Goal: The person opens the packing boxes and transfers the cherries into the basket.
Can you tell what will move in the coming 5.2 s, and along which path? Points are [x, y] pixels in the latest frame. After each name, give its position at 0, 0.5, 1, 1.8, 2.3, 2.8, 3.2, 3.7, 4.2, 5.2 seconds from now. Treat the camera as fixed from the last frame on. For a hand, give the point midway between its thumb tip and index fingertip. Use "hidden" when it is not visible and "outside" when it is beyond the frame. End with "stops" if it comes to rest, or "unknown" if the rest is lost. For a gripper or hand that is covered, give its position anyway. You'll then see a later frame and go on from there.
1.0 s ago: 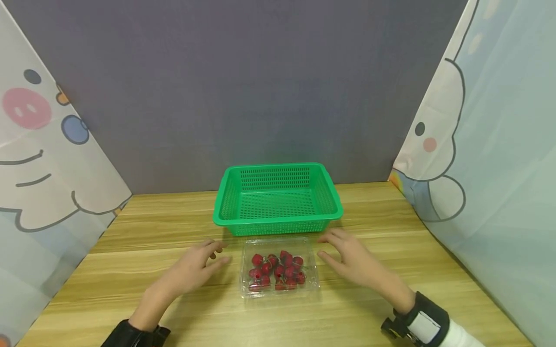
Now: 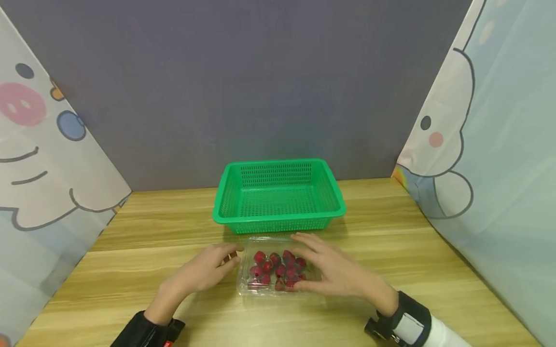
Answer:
left hand: [239, 259] [243, 260] [246, 275] [248, 272] stops
right hand: [290, 274] [289, 289] [288, 288] [289, 284] [290, 284] [290, 285] [290, 284] [291, 284] stops

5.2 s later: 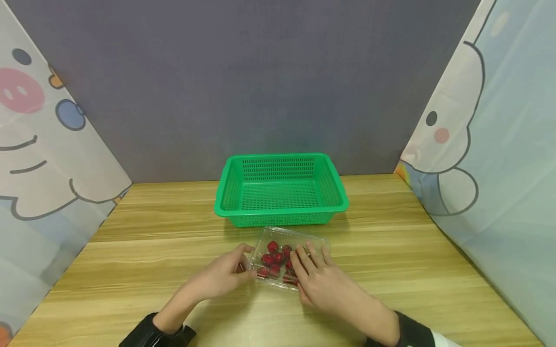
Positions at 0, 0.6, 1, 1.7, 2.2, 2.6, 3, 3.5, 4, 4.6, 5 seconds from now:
clear plastic clamshell cherry box: [287, 259] [288, 259] [288, 260] [288, 260] [289, 260] [288, 263] [286, 267] [287, 270] [288, 275] [290, 276] [293, 276]
right hand: [295, 276] [296, 276] [296, 277] [291, 275] [293, 280] [295, 278] [292, 290] [288, 290] [292, 278] [304, 263] [313, 251]

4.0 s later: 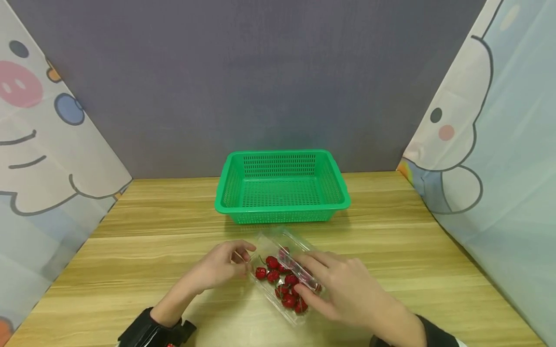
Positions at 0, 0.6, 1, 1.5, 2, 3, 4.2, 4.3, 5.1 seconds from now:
left hand: [251, 266] [247, 261] [247, 259] [250, 263] [249, 261] [246, 255] [244, 246] [244, 246] [251, 243]
right hand: [293, 278] [305, 262] [314, 250] [322, 244] [341, 245] [363, 248] unknown

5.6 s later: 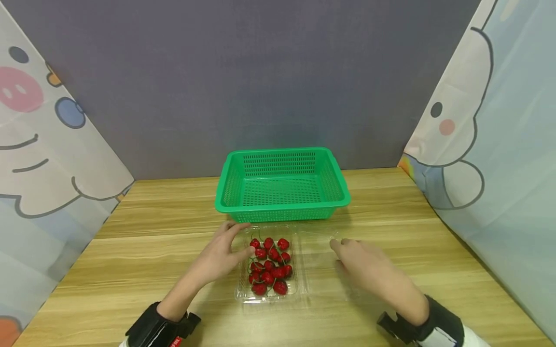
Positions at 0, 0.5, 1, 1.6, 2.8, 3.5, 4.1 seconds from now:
left hand: [250, 239] [260, 242] [265, 247] [264, 256] [261, 263] [263, 267] [265, 267]
right hand: [338, 265] [291, 266] [277, 280] [276, 281] [276, 289] [278, 273] [280, 265]

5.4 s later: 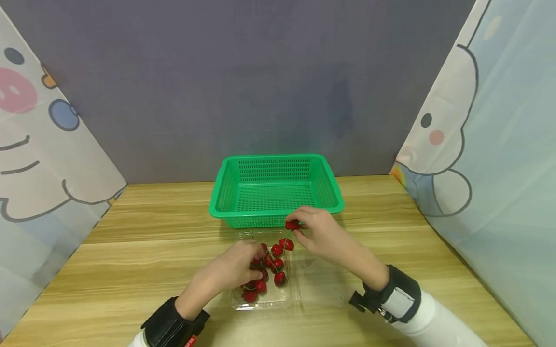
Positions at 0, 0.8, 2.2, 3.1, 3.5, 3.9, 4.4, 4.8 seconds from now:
small bunch of red cherries: [290, 232] [297, 214] [314, 193] [314, 204] stops
small bunch of red cherries: hidden hidden hidden hidden hidden [263, 275] [261, 269] [258, 263]
right hand: [290, 230] [299, 211] [318, 189] [321, 189] [320, 193] [318, 196] [315, 201] [314, 204]

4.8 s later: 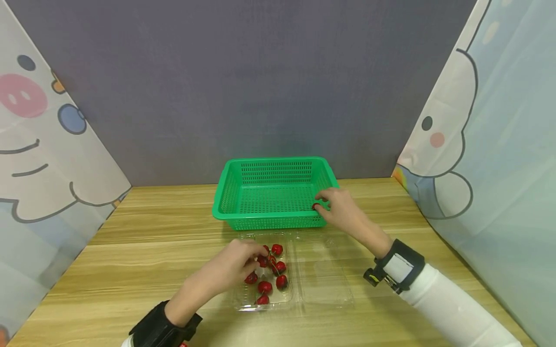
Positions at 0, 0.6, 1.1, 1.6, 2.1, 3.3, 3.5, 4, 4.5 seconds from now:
small bunch of red cherries: [260, 264] [256, 261] [255, 254] [255, 243] [255, 233] [247, 206] [244, 202] [242, 195] [239, 194]
left hand: [260, 266] [257, 261] [257, 252] [256, 242] [257, 230] [246, 199] [244, 195] [241, 189] [238, 189]
right hand: [316, 206] [311, 211] [296, 226] [280, 252] [267, 275] [261, 294] [260, 296] [263, 300] [264, 302]

